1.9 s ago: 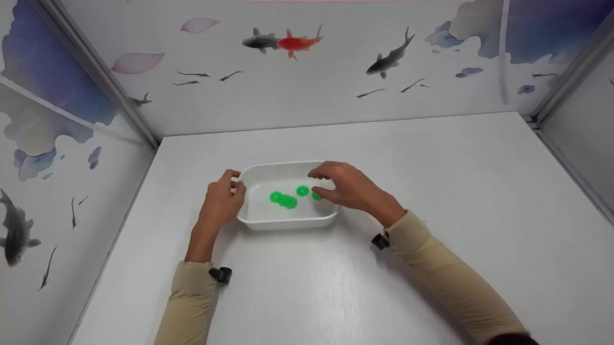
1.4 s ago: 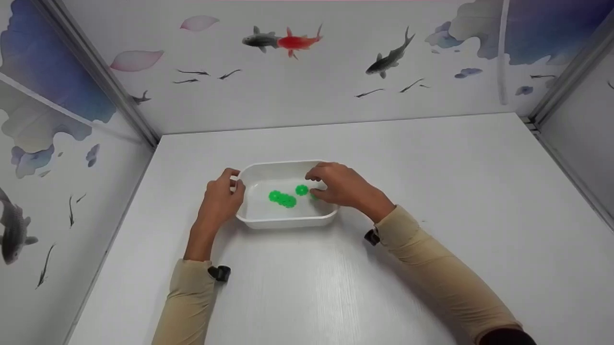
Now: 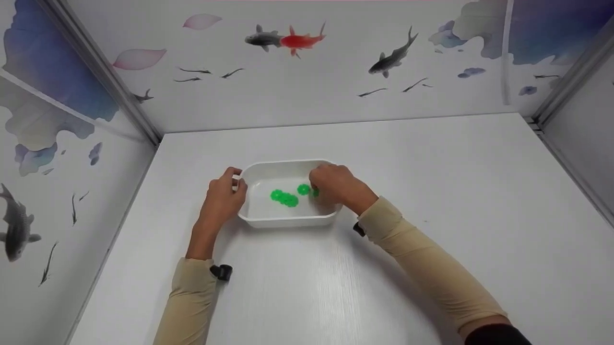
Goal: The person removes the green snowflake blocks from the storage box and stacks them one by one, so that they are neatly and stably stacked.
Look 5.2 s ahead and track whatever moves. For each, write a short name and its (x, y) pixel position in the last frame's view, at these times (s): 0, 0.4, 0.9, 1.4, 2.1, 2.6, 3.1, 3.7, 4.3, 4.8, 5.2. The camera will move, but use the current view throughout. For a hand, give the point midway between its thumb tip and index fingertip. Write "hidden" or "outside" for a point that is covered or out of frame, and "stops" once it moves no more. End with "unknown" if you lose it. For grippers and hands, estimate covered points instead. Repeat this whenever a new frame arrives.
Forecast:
green snowflake block: (317, 193) (316, 193) (315, 193) (313, 191) (311, 180) (314, 176) (320, 179) (334, 188) (347, 189) (358, 184) (368, 185)
right hand: (323, 195) (320, 195) (319, 195) (314, 194) (310, 187) (315, 180) (322, 183) (336, 194) (347, 194) (358, 190) (366, 191)

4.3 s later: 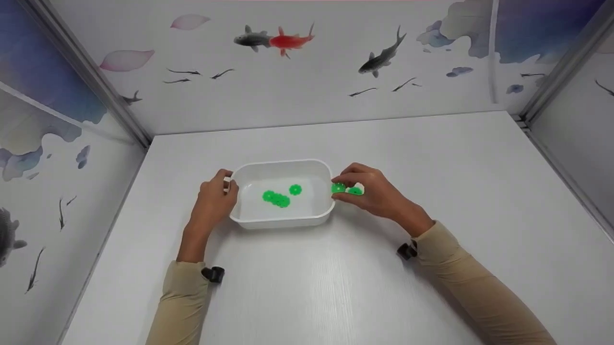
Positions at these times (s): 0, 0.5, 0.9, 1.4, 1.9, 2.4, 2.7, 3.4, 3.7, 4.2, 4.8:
green snowflake block: (338, 189) (349, 183) (359, 184) (358, 184) (357, 190) stops
right hand: (338, 194) (349, 189) (357, 190) (359, 190) (358, 194) stops

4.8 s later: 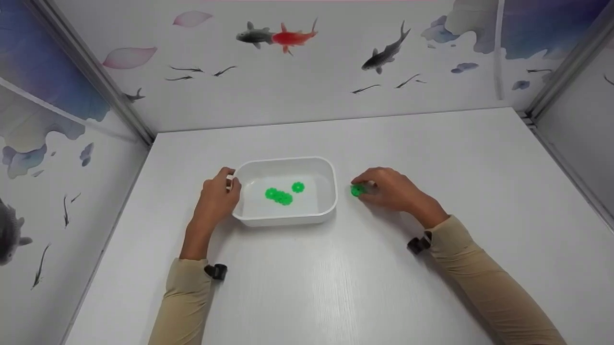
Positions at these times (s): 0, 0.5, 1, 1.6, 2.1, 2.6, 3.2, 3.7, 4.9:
right hand: (361, 193) (359, 192) (352, 180) (337, 176) (323, 179) (313, 183) (299, 187) (292, 191) (290, 201)

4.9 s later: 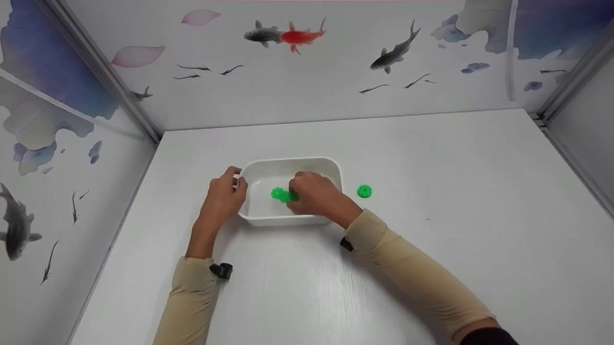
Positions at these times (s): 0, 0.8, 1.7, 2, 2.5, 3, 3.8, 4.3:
green snowflake block: (293, 196) (299, 191) (312, 186) (320, 186) (327, 186) (332, 181) (358, 181) (365, 185)
right hand: (296, 201) (301, 194) (314, 191) (322, 191) (329, 191) (335, 186) (359, 186) (366, 189)

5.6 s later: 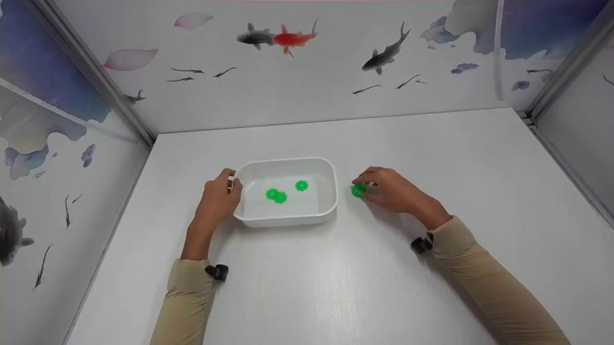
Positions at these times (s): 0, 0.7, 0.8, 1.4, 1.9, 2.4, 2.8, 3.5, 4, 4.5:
right hand: (361, 193) (361, 191) (361, 192) (360, 193) (360, 193) (358, 191) (354, 180) (346, 176) (336, 179) (326, 178)

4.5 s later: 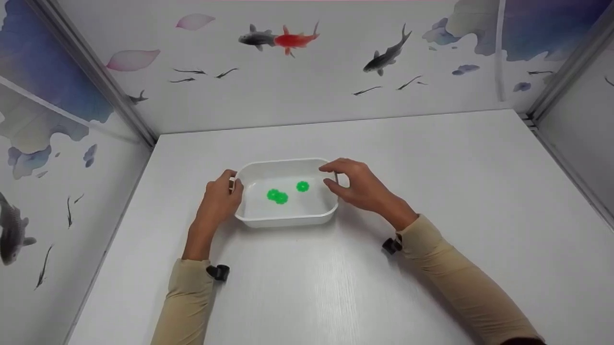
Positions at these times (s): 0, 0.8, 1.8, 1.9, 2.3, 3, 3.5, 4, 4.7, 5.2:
right hand: (327, 179) (309, 177) (306, 184) (307, 185) (307, 189) (311, 191) (310, 191) (304, 192) stops

